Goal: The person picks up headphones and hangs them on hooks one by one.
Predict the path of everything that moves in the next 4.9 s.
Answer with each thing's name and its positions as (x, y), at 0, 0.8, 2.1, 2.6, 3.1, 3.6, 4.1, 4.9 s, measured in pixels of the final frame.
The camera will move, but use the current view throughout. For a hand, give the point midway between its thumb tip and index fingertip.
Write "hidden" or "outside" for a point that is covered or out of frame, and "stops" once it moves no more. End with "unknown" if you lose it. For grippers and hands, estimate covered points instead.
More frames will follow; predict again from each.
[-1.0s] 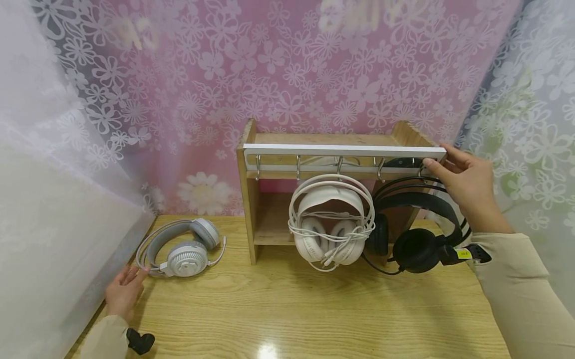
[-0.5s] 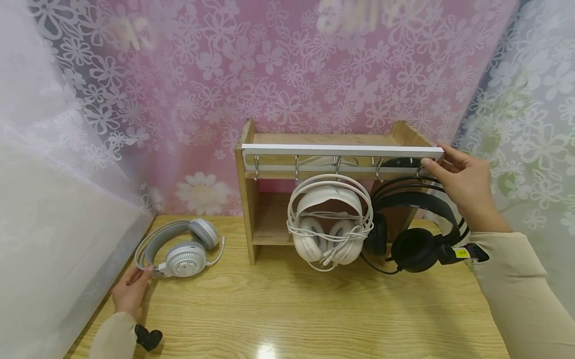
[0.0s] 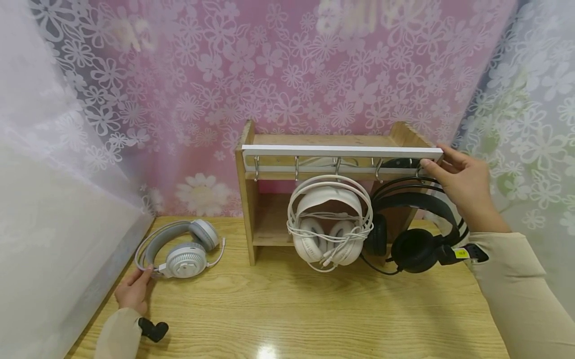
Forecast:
white and grey headphones: (180, 249) (180, 249) (181, 248) (180, 246) (181, 244) (181, 244) (184, 244) (195, 253)
left hand: (156, 264) (158, 267) (159, 263) (157, 259) (155, 253) (152, 250) (151, 247) (160, 246)

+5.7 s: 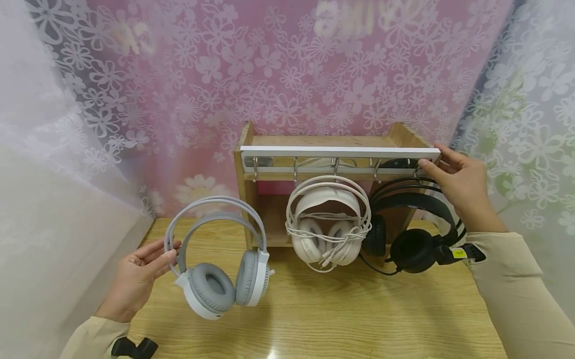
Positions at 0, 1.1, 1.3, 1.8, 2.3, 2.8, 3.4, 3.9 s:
white and grey headphones: (218, 259) (252, 242) (256, 240) (258, 236) (257, 233) (255, 230) stops
left hand: (181, 243) (215, 222) (220, 219) (225, 215) (225, 212) stops

